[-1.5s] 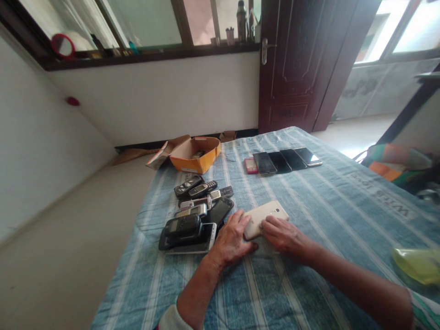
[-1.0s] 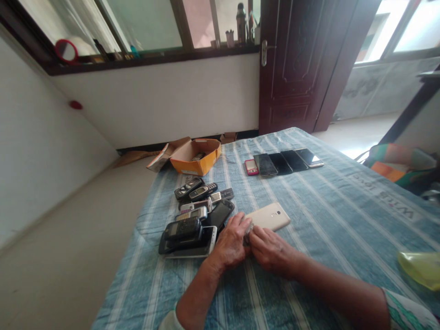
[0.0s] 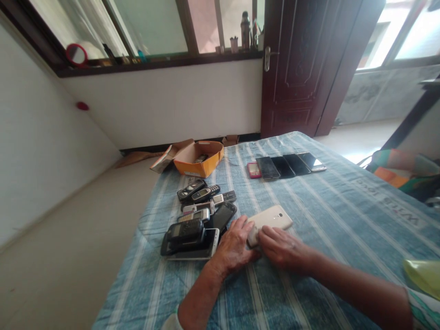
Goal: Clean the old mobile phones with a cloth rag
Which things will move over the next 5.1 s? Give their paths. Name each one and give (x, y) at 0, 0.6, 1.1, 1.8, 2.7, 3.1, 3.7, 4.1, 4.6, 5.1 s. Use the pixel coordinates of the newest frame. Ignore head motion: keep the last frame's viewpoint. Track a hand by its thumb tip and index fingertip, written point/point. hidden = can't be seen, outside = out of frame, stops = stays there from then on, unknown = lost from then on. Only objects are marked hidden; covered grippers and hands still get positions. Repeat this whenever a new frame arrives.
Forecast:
small white cloth rag: (258, 235) (266, 230) (270, 227) (282, 223) (278, 220) (269, 227) (280, 222) (281, 222) (269, 228) (252, 237)
right hand: (264, 248)/(264, 251) (269, 242)/(271, 247) (274, 237)/(274, 239) (289, 225)/(282, 223) (286, 229)/(281, 229) (275, 236)/(275, 240) (289, 228)/(285, 231) (289, 226)/(288, 232) (273, 238)/(278, 244) (258, 248)/(261, 254)

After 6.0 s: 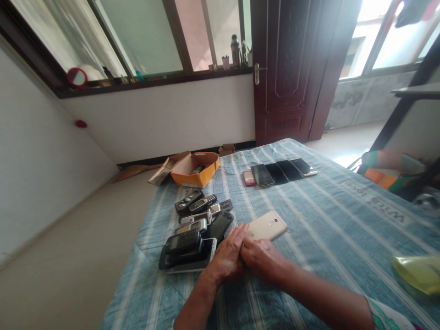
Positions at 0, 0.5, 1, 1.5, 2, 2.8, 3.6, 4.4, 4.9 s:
small white cloth rag: (245, 241) (242, 238) hidden hidden hidden (245, 226) hidden (271, 211) (279, 223)
left hand: (246, 264)/(248, 226) (250, 264)/(242, 218) (257, 264)/(241, 216) (250, 256)/(239, 214) (250, 259)/(240, 216) (250, 256)/(242, 217) (249, 254)/(243, 217) (250, 256)/(246, 224) (250, 256)/(247, 225)
right hand: (243, 254)/(239, 250) (244, 252)/(242, 250) (243, 241)/(239, 238) (243, 237)/(239, 237) (245, 234)/(241, 234) (250, 222)/(248, 226) (246, 229)/(242, 228) (275, 215)/(272, 217) (289, 227)/(283, 228)

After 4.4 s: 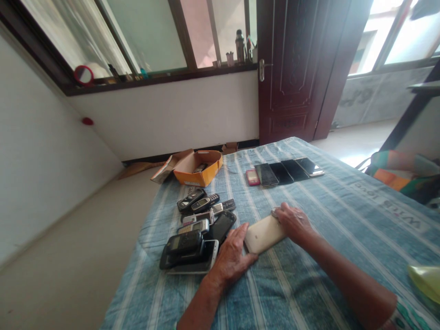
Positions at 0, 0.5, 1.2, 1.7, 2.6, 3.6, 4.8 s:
small white cloth rag: (275, 212) (284, 225) (267, 243) (282, 235) (283, 231) (273, 239) (251, 247)
right hand: (280, 216)/(276, 218) (294, 229)/(288, 230) (277, 251)/(271, 254) (294, 240)/(286, 244) (291, 234)/(286, 239) (281, 241)/(280, 250) (256, 258)/(259, 263)

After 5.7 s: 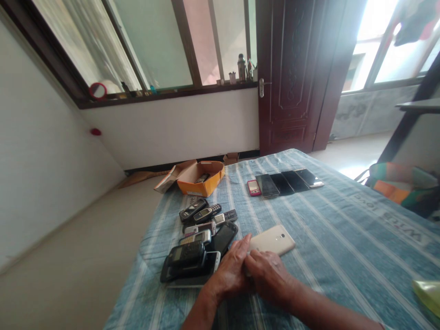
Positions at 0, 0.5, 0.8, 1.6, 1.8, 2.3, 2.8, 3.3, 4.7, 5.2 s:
small white cloth rag: (247, 269) hidden hidden (288, 234) (276, 245) (287, 238) (276, 250) (277, 251) (275, 252) (289, 240)
left hand: (256, 288)/(253, 235) (252, 278)/(249, 232) (252, 277)/(248, 232) (256, 275)/(253, 236) stops

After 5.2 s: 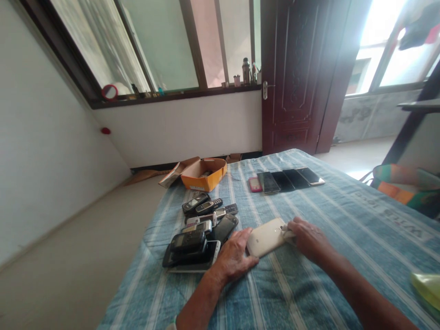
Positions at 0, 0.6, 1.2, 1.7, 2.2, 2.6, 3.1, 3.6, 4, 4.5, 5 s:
small white cloth rag: (287, 233) (263, 243) (281, 228) (275, 231) (265, 230) (253, 236) (251, 244) (257, 237) (271, 227) (251, 238) (250, 241)
left hand: (256, 262)/(254, 230) (255, 258)/(254, 231) (255, 261)/(254, 230) (253, 263)/(253, 230) (254, 262)/(255, 231) (253, 261)/(250, 223) (255, 262)/(256, 230) (254, 263)/(257, 236) (254, 263)/(255, 232) (256, 264)/(248, 221) (255, 265)/(249, 225)
right hand: (294, 235)/(290, 238) (270, 247)/(266, 250) (291, 229)/(285, 230) (284, 233)/(276, 231) (271, 232)/(266, 231) (260, 239)/(253, 238) (253, 242)/(250, 239) (263, 233)/(261, 237) (276, 223)/(275, 228) (253, 235)/(251, 235) (251, 235)/(250, 238)

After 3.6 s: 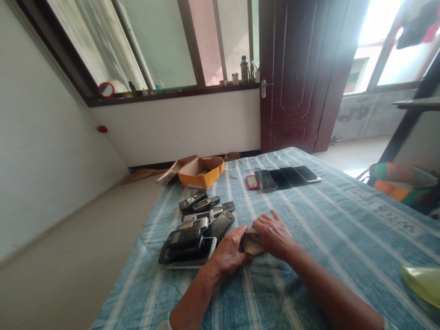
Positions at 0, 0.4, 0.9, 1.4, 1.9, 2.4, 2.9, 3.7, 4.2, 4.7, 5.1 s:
pale gold smartphone: (266, 237) (266, 238) (267, 238) (266, 239) (266, 239) (268, 238) (267, 239) (267, 238) (271, 235) (273, 231) (267, 225)
small white cloth rag: (252, 234) (267, 224) (246, 235) (246, 238) (256, 230) (276, 221) (275, 225) (265, 234) (288, 224) (293, 215) (280, 214)
left hand: (250, 259)/(252, 233) (250, 259)/(251, 229) (251, 260)/(244, 219) (250, 261)/(245, 222) (251, 261)/(249, 232) (251, 261)/(250, 233) (250, 260)/(249, 231) (253, 260)/(253, 233) (255, 253)/(255, 232) (260, 243)/(258, 237) (254, 227)/(254, 233)
right hand: (258, 230)/(257, 234) (272, 221)/(270, 225) (248, 232)/(247, 232) (247, 232)/(245, 235) (259, 226)/(260, 231) (282, 218)/(279, 222) (278, 221)/(279, 226) (271, 233)/(270, 236) (293, 225)/(290, 227) (296, 219)/(291, 218) (283, 213)/(278, 212)

